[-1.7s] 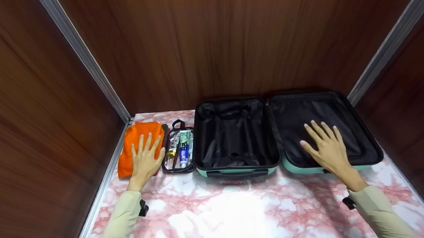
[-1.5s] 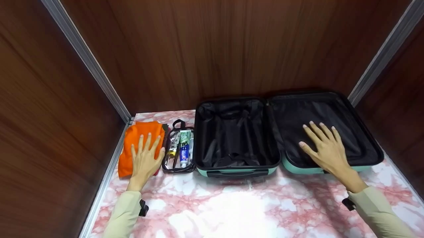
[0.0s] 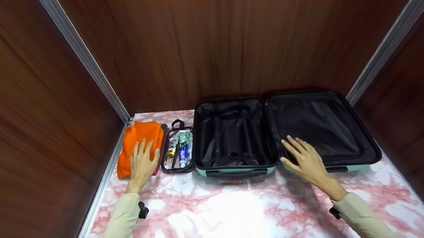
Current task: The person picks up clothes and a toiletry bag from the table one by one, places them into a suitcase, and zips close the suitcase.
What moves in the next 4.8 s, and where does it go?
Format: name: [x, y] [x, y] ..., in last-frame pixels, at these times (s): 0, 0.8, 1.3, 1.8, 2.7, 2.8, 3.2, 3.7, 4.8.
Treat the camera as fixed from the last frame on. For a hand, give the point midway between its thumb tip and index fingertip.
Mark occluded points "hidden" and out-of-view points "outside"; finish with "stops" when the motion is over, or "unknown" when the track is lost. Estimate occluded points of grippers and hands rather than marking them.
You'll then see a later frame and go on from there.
left hand: [159, 142] [156, 144] [154, 146] [146, 151] [134, 162] [133, 163] [130, 165] [127, 167] [132, 167]
right hand: [285, 148] [280, 154] stops

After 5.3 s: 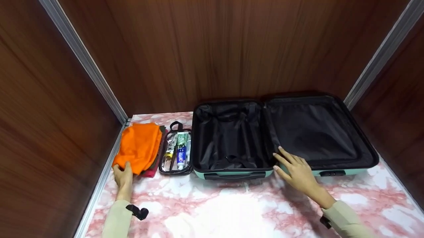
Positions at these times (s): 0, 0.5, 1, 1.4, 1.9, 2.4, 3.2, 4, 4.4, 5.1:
left hand: [126, 161] [130, 159] [127, 161] [127, 161] [131, 155] [131, 157] [129, 157] [131, 156] [134, 158] [131, 155]

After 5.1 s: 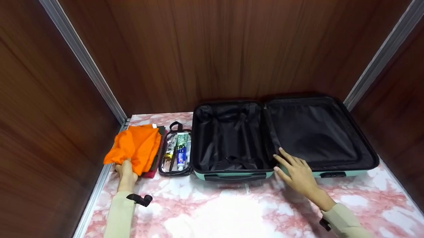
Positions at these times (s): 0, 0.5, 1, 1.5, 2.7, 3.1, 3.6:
folded orange garment: [134, 149] [134, 146] [133, 144] [132, 143] [130, 145] [131, 139] hidden
left hand: [131, 156] [130, 152] [129, 147] [127, 146] [125, 139] [126, 132] unknown

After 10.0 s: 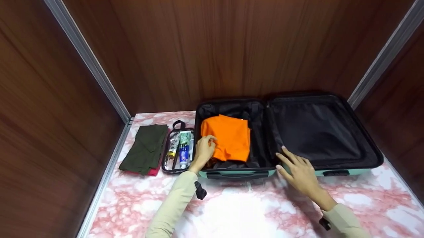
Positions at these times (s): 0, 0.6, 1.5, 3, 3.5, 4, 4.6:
left hand: [218, 139] [212, 134] [200, 133] [173, 138] [164, 141] [156, 149] [140, 159]

